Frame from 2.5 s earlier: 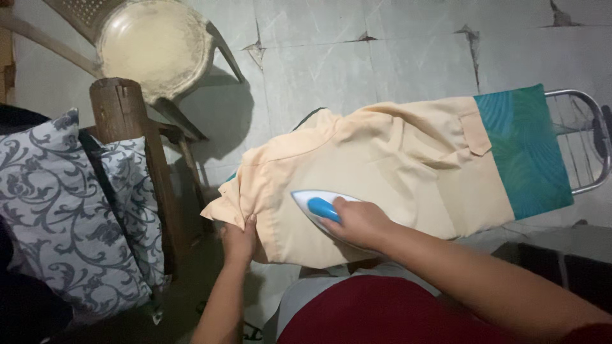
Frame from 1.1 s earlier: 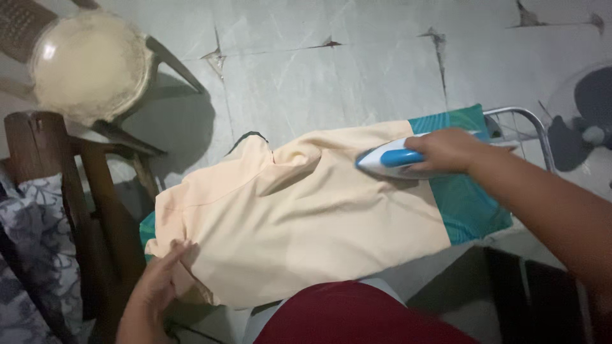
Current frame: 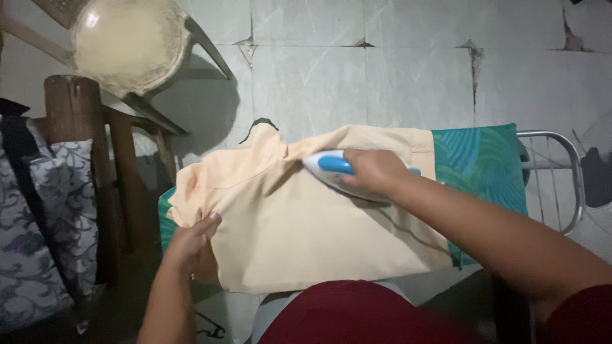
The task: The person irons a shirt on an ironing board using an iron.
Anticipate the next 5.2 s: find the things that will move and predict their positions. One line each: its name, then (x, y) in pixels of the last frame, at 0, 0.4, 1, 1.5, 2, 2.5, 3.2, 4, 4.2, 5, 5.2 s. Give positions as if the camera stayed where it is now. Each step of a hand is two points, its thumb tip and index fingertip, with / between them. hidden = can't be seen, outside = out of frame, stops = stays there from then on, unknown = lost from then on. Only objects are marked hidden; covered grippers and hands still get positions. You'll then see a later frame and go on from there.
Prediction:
blue and white iron: (352, 174) (338, 171) (323, 178) (323, 174) (330, 168) (336, 179) (449, 232) (400, 228) (386, 231) (368, 228) (413, 236)
left hand: (218, 214)/(214, 204) (218, 208)/(214, 213) (225, 209)/(222, 206) (226, 209)/(220, 207) (219, 208)/(218, 205) (221, 207)/(212, 211) (229, 215)/(216, 205) (225, 212)/(227, 212) (227, 210)/(231, 209) (228, 209)/(226, 211) (228, 208)/(224, 205)
right hand: (343, 185)/(349, 170) (324, 176)/(335, 163) (311, 190)/(318, 174) (307, 178)/(318, 162) (322, 179)/(325, 163) (325, 190)/(332, 174) (437, 226)/(457, 227) (391, 219)/(409, 220) (379, 229)/(395, 222) (361, 232)/(375, 218) (406, 226)/(423, 221)

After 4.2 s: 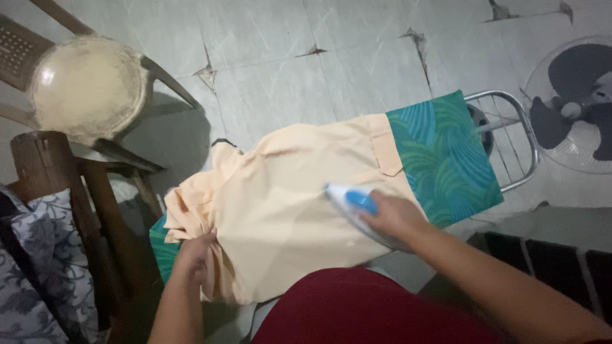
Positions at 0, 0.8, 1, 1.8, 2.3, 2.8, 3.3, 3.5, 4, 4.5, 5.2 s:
blue and white iron: (368, 212) (352, 213) (395, 212) (391, 158) (329, 159) (302, 184) (288, 196) (282, 198) (327, 192) (365, 247) (506, 162)
peach shirt: (292, 205) (293, 205) (290, 206) (294, 206) (296, 214) (300, 215) (300, 219) (297, 218) (294, 212) (292, 208) (298, 207)
left hand: (215, 227)/(220, 227) (216, 227)/(215, 230) (215, 225)/(212, 224) (211, 229)/(206, 234) (209, 233)/(209, 231) (215, 234)/(208, 239) (216, 233)/(216, 228) (218, 232)/(216, 224) (218, 230)/(218, 226) (214, 228)/(209, 227) (214, 231)/(208, 229)
right hand: (361, 212)/(375, 202) (345, 218)/(356, 203) (385, 204)/(400, 197) (382, 168)/(389, 153) (318, 175)/(321, 160) (297, 200)/(294, 182) (286, 210)/(284, 193) (281, 212)/(281, 195) (319, 183)/(334, 166) (357, 255)/(367, 239) (489, 154)/(507, 157)

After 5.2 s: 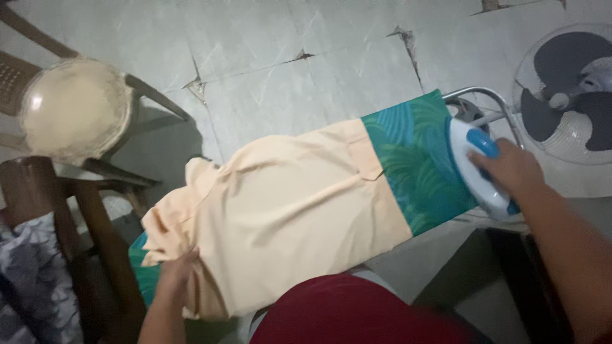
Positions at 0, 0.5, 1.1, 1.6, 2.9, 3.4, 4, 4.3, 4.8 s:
blue and white iron: (481, 166) (496, 141) (490, 146) (496, 145) (512, 159) (328, 228) (253, 246) (258, 228) (262, 228)
peach shirt: (282, 218) (269, 222) (266, 220) (263, 217) (317, 202) stops
left hand: (195, 248)/(191, 245) (147, 254)/(162, 272) (139, 257)/(145, 268) (148, 252)/(154, 267) (203, 231)/(199, 230) (205, 231)/(201, 225) stops
right hand: (467, 157)/(486, 159) (484, 123)/(505, 122) (479, 131)/(503, 133) (350, 186)/(360, 184) (504, 166)/(519, 158) (342, 234)/(352, 219) (253, 254)/(270, 235) (259, 223)/(283, 215) (264, 226)/(285, 214)

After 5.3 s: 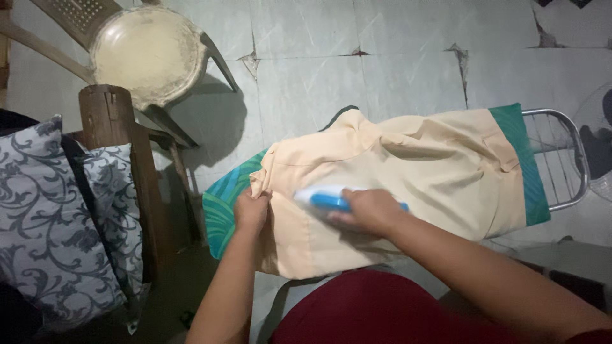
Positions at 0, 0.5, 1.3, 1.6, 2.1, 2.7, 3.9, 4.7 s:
blue and white iron: (344, 204) (324, 211) (336, 211) (327, 233) (316, 229) (315, 229) (305, 196) (322, 230)
peach shirt: (387, 186) (382, 184) (382, 183) stops
left hand: (269, 192)/(263, 190) (247, 191)/(247, 192) (263, 207)/(253, 210) (261, 203)/(256, 205) (252, 198)/(249, 196) stops
right hand: (332, 216)/(349, 203) (313, 226)/(325, 206) (334, 225)/(347, 213) (318, 250)/(328, 235) (306, 239)/(322, 228) (304, 243)/(321, 228) (297, 191)/(319, 185) (314, 248)/(329, 231)

